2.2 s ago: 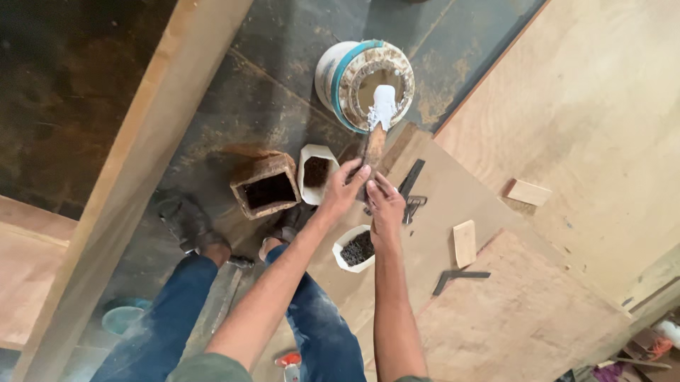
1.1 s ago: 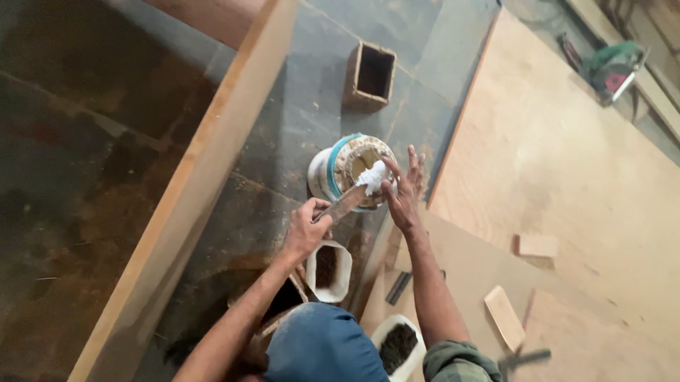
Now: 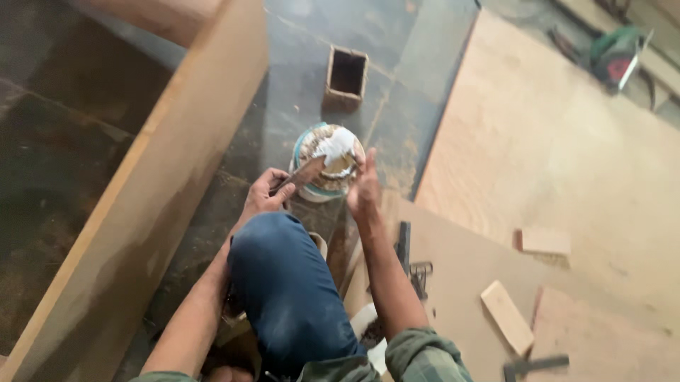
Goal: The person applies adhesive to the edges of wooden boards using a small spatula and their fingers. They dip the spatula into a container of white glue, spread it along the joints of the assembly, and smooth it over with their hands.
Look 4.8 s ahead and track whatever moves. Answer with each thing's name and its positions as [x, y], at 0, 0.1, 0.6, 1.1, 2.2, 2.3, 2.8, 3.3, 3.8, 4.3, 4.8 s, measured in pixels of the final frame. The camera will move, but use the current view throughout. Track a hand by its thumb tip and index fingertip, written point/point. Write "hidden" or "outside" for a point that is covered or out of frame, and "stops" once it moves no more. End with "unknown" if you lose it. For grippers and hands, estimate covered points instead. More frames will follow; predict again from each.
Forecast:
wooden spatula with white glue on its tip: [310, 170] [315, 166] [307, 166] [293, 169] [283, 167] [286, 168] [291, 170] [285, 165] [286, 171] [270, 169] [270, 169]
left hand: [292, 187]/[290, 182] [295, 188]/[293, 184] [293, 189]/[293, 186] [296, 193]/[293, 188] [300, 193]/[299, 189] [302, 193]/[300, 192] [307, 193]/[304, 190] [305, 188]/[304, 184] [312, 192]/[308, 181] [277, 156]/[262, 149] [187, 109]/[132, 67]
right hand: [374, 155]/[349, 149] [374, 150]/[350, 142] [383, 145]/[369, 134] [395, 112]/[376, 99] [259, 32]/outside [256, 33]/outside [254, 72]/[225, 12] [246, 71]/[216, 9] [239, 82]/[212, 17] [237, 73]/[213, 28] [226, 108]/[187, 55]

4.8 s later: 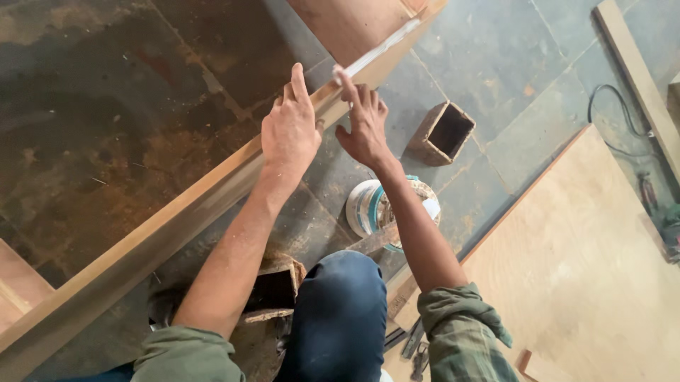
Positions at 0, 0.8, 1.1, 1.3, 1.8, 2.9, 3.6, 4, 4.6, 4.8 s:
wooden spatula with white glue on its tip: [387, 233] [387, 233] [387, 233] [387, 233] [402, 233] [389, 239] [246, 252] [178, 254] [177, 229] [184, 221]
left hand: [317, 120]/[295, 63] [280, 147]/[252, 80] [264, 160]/[232, 96] [257, 161]/[234, 95] [384, 234]/[369, 219] [362, 247]/[365, 251] [227, 253]/[234, 253] [172, 254]/[187, 251] [178, 231]/[194, 231] [183, 225]/[197, 230]
right hand: [344, 129]/[344, 70] [315, 153]/[297, 99] [320, 158]/[281, 129] [325, 143]/[296, 106] [437, 242]/[465, 231] [462, 234]/[438, 208] [361, 174]/[305, 149] [282, 213]/[280, 157] [302, 143]/[312, 89] [298, 163]/[295, 121]

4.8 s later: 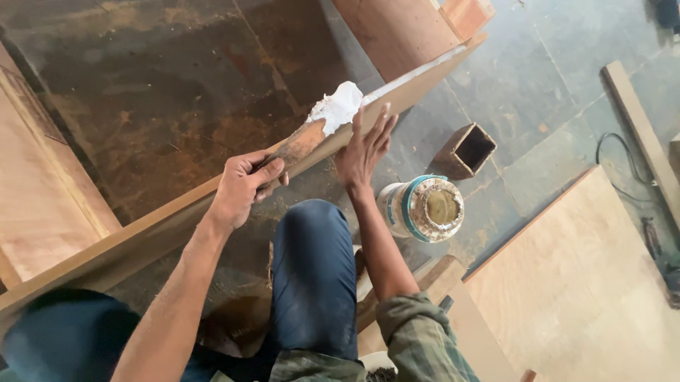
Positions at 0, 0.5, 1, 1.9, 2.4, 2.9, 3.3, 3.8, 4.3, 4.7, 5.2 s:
wooden spatula with white glue on its tip: [303, 141] [293, 143] [278, 153] [247, 174] [227, 184] [211, 193] [194, 191] [185, 192] [155, 222] [128, 247] [89, 325]
left hand: [281, 159]/[287, 168] [272, 164]/[280, 168] [259, 173]/[266, 178] [232, 192]/[239, 196] [217, 200]/[225, 202] [201, 210]/[212, 209] [189, 211]/[199, 208] [181, 220]/[194, 215] [160, 235]/[170, 227] [133, 259]/[147, 250] [101, 315]/[113, 306]
right hand: [351, 146]/[361, 106] [357, 132]/[374, 88] [326, 160]/[329, 122] [292, 171]/[310, 129] [296, 169]/[307, 122] [268, 186]/[258, 155] [291, 165]/[326, 132] [274, 174]/[280, 140] [275, 176]/[259, 137] [252, 190]/[230, 173] [227, 263]/[153, 267]

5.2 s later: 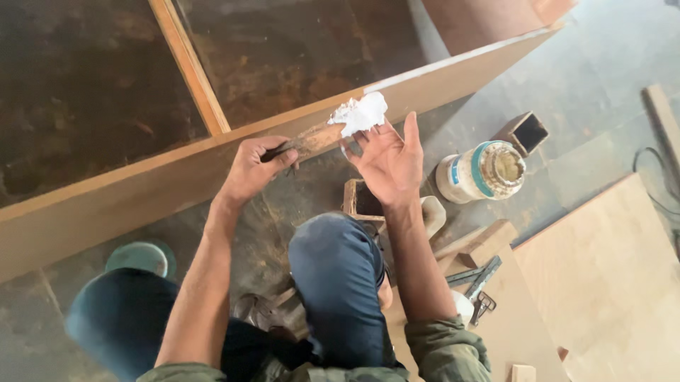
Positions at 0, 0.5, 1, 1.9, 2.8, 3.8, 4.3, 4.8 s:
wooden spatula with white glue on its tip: [319, 138] [306, 126] [311, 107] [303, 111] [252, 126] [189, 140] [184, 154] [181, 154]
left hand: [295, 156]/[298, 155] [284, 144]/[283, 152] [294, 129]/[297, 135] [291, 134]/[296, 130] [246, 154]/[253, 152] [186, 168]/[196, 166] [177, 190]/[178, 185] [163, 214]/[153, 183]
right hand: [414, 114]/[367, 105] [408, 121]/[387, 103] [374, 116]/[388, 71] [325, 140]/[342, 91] [287, 155]/[300, 100] [263, 140]/[283, 95] [261, 125]/[240, 106] [269, 117]/[204, 101]

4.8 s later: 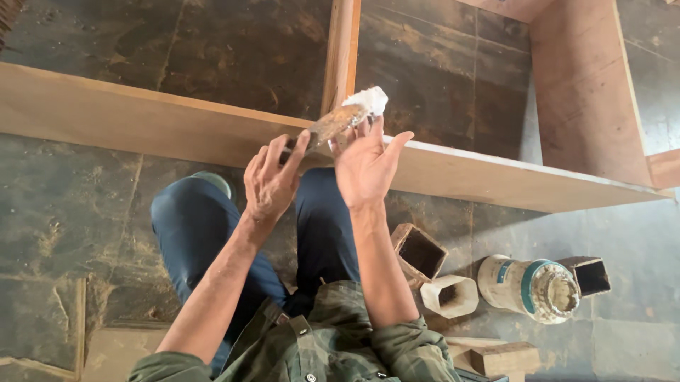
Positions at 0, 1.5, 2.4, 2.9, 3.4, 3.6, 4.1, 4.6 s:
wooden spatula with white glue on its tip: [334, 123] [252, 108] [205, 103] [191, 103] [181, 98] [178, 101] [186, 99] [188, 92]
left hand: [290, 159]/[306, 132] [241, 141]/[234, 123] [205, 140]/[195, 122] [191, 141]/[179, 123] [186, 139]/[174, 123] [182, 142]/[170, 125] [171, 156]/[158, 125] [180, 147]/[163, 110]
right hand: [413, 131]/[372, 96] [310, 166]/[345, 126] [268, 159]/[290, 108] [245, 156]/[274, 105] [277, 146]/[302, 102] [230, 162]/[261, 108] [258, 77]/[213, 63] [277, 52]/[216, 50]

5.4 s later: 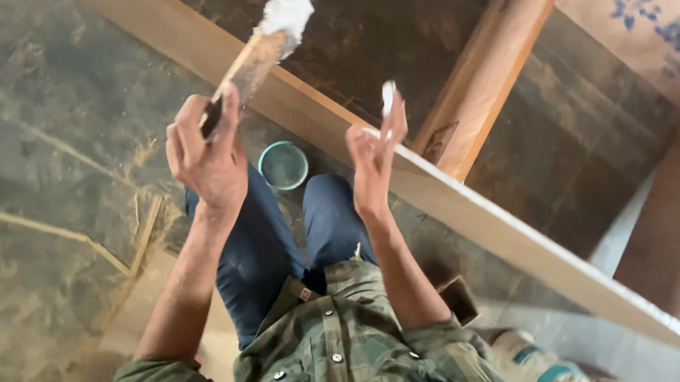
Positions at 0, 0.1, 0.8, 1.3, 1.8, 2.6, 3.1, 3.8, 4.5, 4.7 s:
wooden spatula with white glue on its tip: [253, 66] [248, 56] [236, 80] [245, 76] [233, 70] [197, 57] [221, 61] [574, 370] outside outside
white glue jar with teal handle: [537, 361] [537, 361] [537, 361] [537, 361] [537, 361] [537, 361] [537, 361] [537, 361] [531, 363] [517, 341]
left hand: [231, 117]/[231, 86] [236, 113]/[222, 82] [230, 127]/[206, 97] [235, 121]/[216, 93] [227, 113]/[206, 88] [203, 105]/[174, 83] [216, 102]/[193, 83] [479, 353]/[511, 319] [545, 378]/[533, 329] [554, 361]/[539, 320]
right hand: [353, 131]/[398, 91] [337, 155]/[389, 116] [341, 157]/[393, 134] [298, 130]/[327, 90] [262, 127]/[311, 81] [238, 106]/[278, 61] [241, 109]/[260, 54] [529, 351]/[538, 359] outside outside

